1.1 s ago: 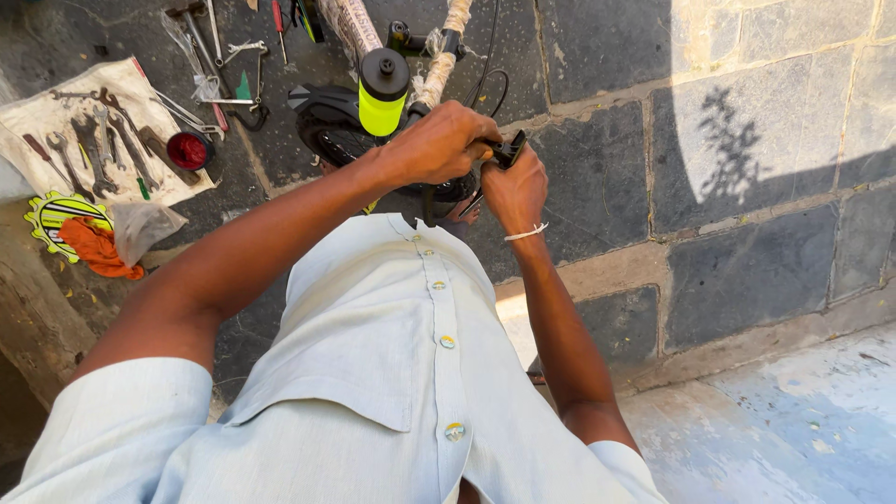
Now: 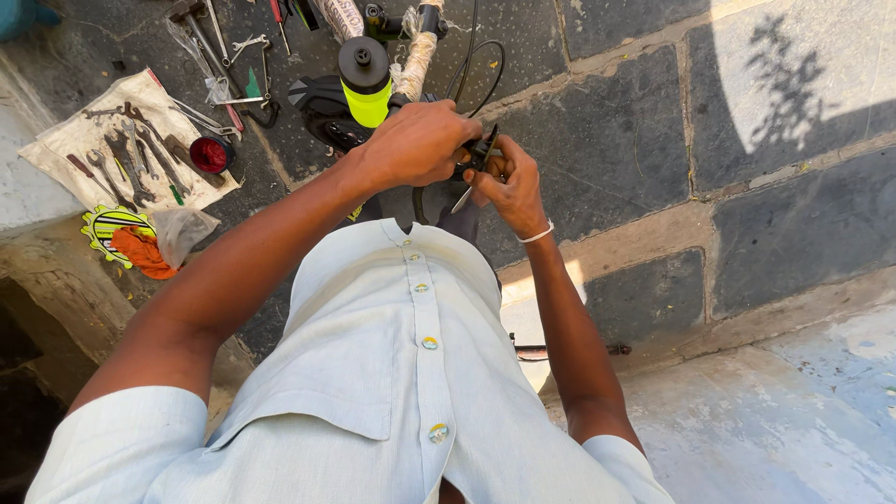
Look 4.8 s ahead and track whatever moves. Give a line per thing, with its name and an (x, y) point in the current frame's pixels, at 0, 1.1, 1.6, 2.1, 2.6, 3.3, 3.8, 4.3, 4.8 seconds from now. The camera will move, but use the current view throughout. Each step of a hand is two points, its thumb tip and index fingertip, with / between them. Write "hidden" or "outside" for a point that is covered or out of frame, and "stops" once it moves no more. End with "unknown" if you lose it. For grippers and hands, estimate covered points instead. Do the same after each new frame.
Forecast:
black bicycle mirror: (473, 179) (485, 207) (475, 200) (462, 208) (460, 195) (448, 212) (397, 195) (464, 183) (468, 195)
small silver screw: hidden hidden hidden hidden hidden (429, 142) (381, 97) (490, 113) (490, 135)
left hand: (461, 160)/(461, 146) (451, 151)/(456, 144) (452, 161)/(451, 148) (463, 167)/(454, 153) (451, 115)/(457, 98) (420, 76)/(458, 95) (340, 35)/(413, 56) (400, 230)/(417, 236) (487, 155)/(492, 147)
right hand: (468, 173)/(478, 152) (507, 157)/(477, 186) (498, 154)/(472, 186) (491, 149)/(464, 187) (533, 132)/(483, 167) (438, 140)/(416, 120) (413, 123)/(370, 74) (501, 116)/(497, 105) (500, 130)/(495, 125)

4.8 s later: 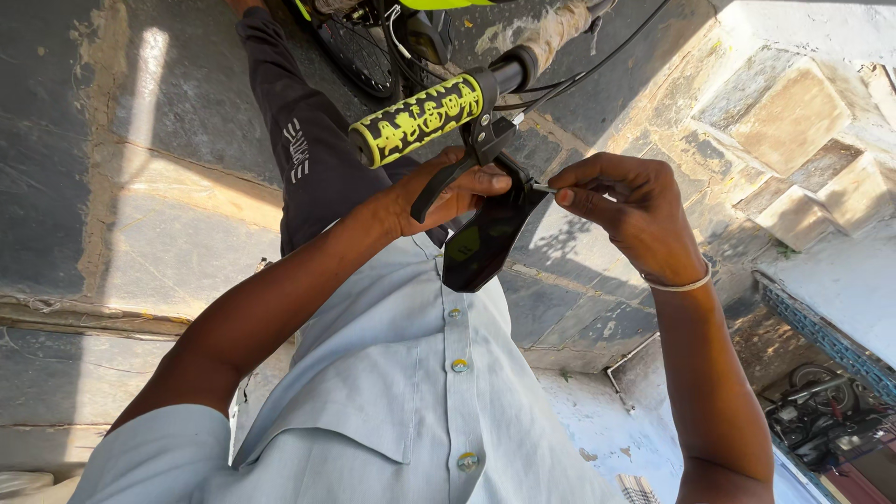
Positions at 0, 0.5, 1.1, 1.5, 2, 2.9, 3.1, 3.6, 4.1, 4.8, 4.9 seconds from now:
black bicycle mirror: (490, 235) (487, 241) (517, 246) (525, 242) (525, 242) (525, 242) (525, 242) (525, 242) (525, 242) (535, 244) (539, 254)
small silver screw: (543, 188) (536, 187) hidden hidden hidden hidden hidden hidden hidden (619, 166) (612, 184)
left hand: (499, 182)/(506, 176) (500, 181)/(504, 176) (526, 193)/(534, 201) (362, 133)/(359, 163) (184, 171)/(194, 196) (393, 238)/(373, 236) (414, 226)/(405, 220) (367, 217)/(360, 216) (414, 203)/(402, 211) (471, 188)/(493, 172) (486, 186)/(507, 179)
right hand: (559, 197)/(556, 186) (550, 205)/(549, 196) (533, 199)/(530, 197) (534, 215)/(529, 211) (514, 240)/(509, 240) (451, 164)/(448, 165) (439, 116)/(438, 114) (362, 7)/outside (473, 193)/(474, 188) (635, 178)/(627, 163) (628, 185)/(618, 168)

